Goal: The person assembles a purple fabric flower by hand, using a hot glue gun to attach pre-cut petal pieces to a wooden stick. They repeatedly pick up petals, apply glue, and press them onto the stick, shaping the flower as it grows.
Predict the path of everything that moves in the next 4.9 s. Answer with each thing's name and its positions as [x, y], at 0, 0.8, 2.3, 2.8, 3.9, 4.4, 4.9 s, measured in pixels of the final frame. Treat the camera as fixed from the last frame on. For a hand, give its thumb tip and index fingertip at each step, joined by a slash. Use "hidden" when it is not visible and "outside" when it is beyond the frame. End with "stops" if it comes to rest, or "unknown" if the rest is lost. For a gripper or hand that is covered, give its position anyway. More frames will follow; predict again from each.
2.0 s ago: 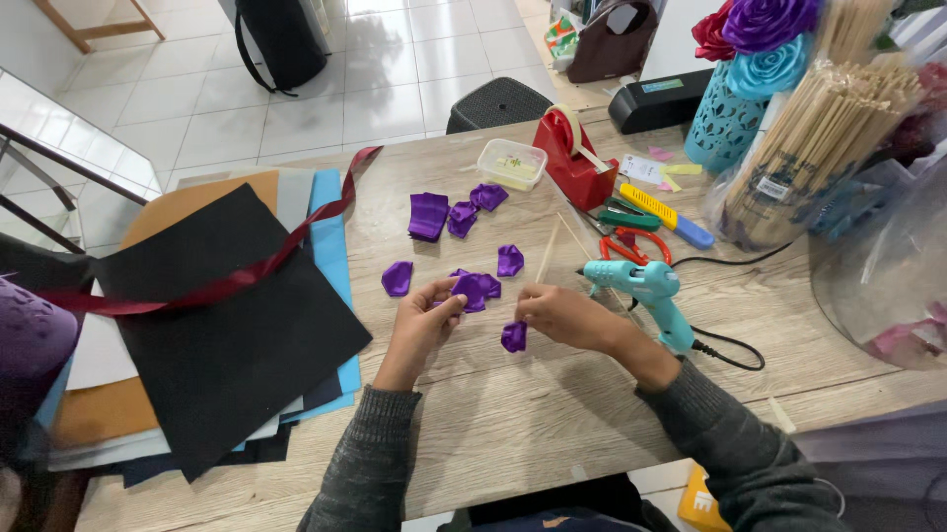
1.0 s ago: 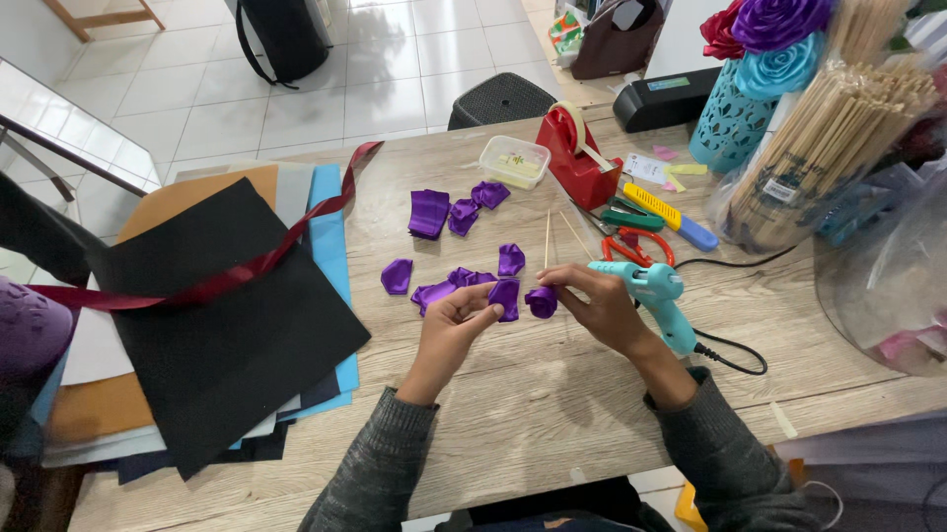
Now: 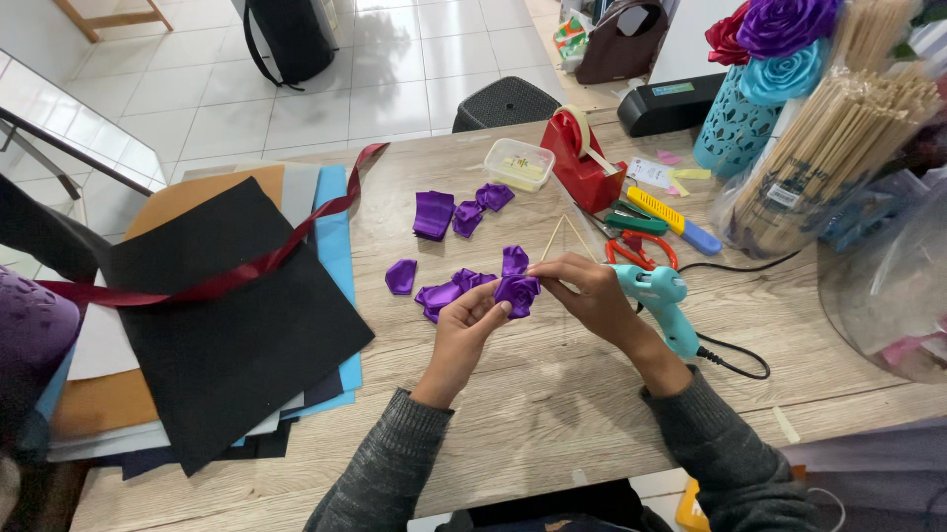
right hand: [533, 276]/[526, 273] [531, 275]/[525, 274] [530, 277]/[514, 268] [514, 292]/[505, 282] [517, 286]/[513, 280] [518, 289]/[514, 285] [516, 292]/[515, 290]

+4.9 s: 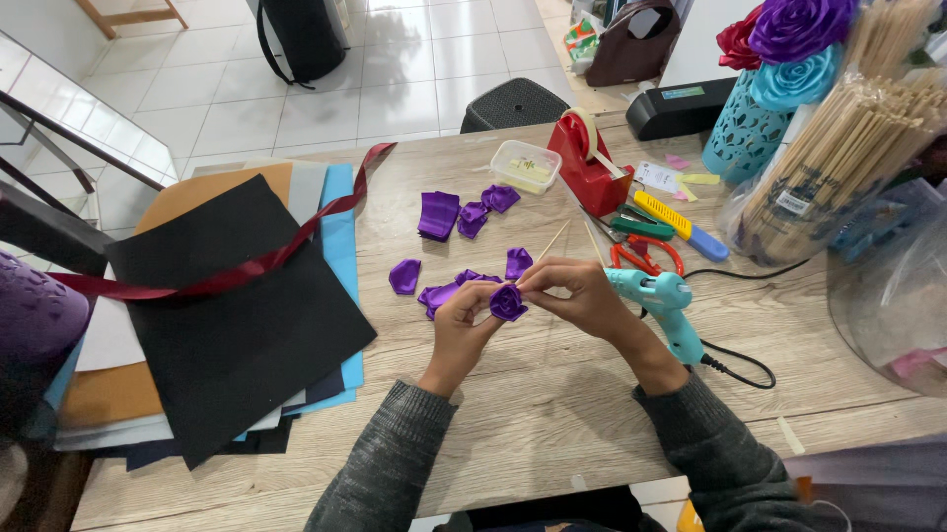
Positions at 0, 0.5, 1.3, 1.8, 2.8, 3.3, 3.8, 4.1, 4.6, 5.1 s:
purple fabric flower on wooden stick: [506, 301] [505, 301] [499, 300] [502, 301] [507, 302] [502, 299] [493, 297] [495, 296] [543, 271] [529, 284]
left hand: [515, 307]/[506, 286] [515, 312]/[507, 284] [514, 307]/[507, 281] [517, 307]/[504, 277] [530, 309]/[515, 281] [525, 310]/[509, 274] [516, 300]/[501, 276] [523, 296]/[508, 281] [516, 301]/[505, 275] [506, 292]/[513, 267]
right hand: [519, 294]/[517, 292] [517, 297]/[517, 293] [522, 306]/[513, 294] [519, 307]/[511, 293] [525, 301]/[518, 283] [527, 287]/[512, 269] [522, 274]/[511, 277] [530, 275]/[517, 278] [563, 258]/[551, 253] [552, 267]/[540, 262]

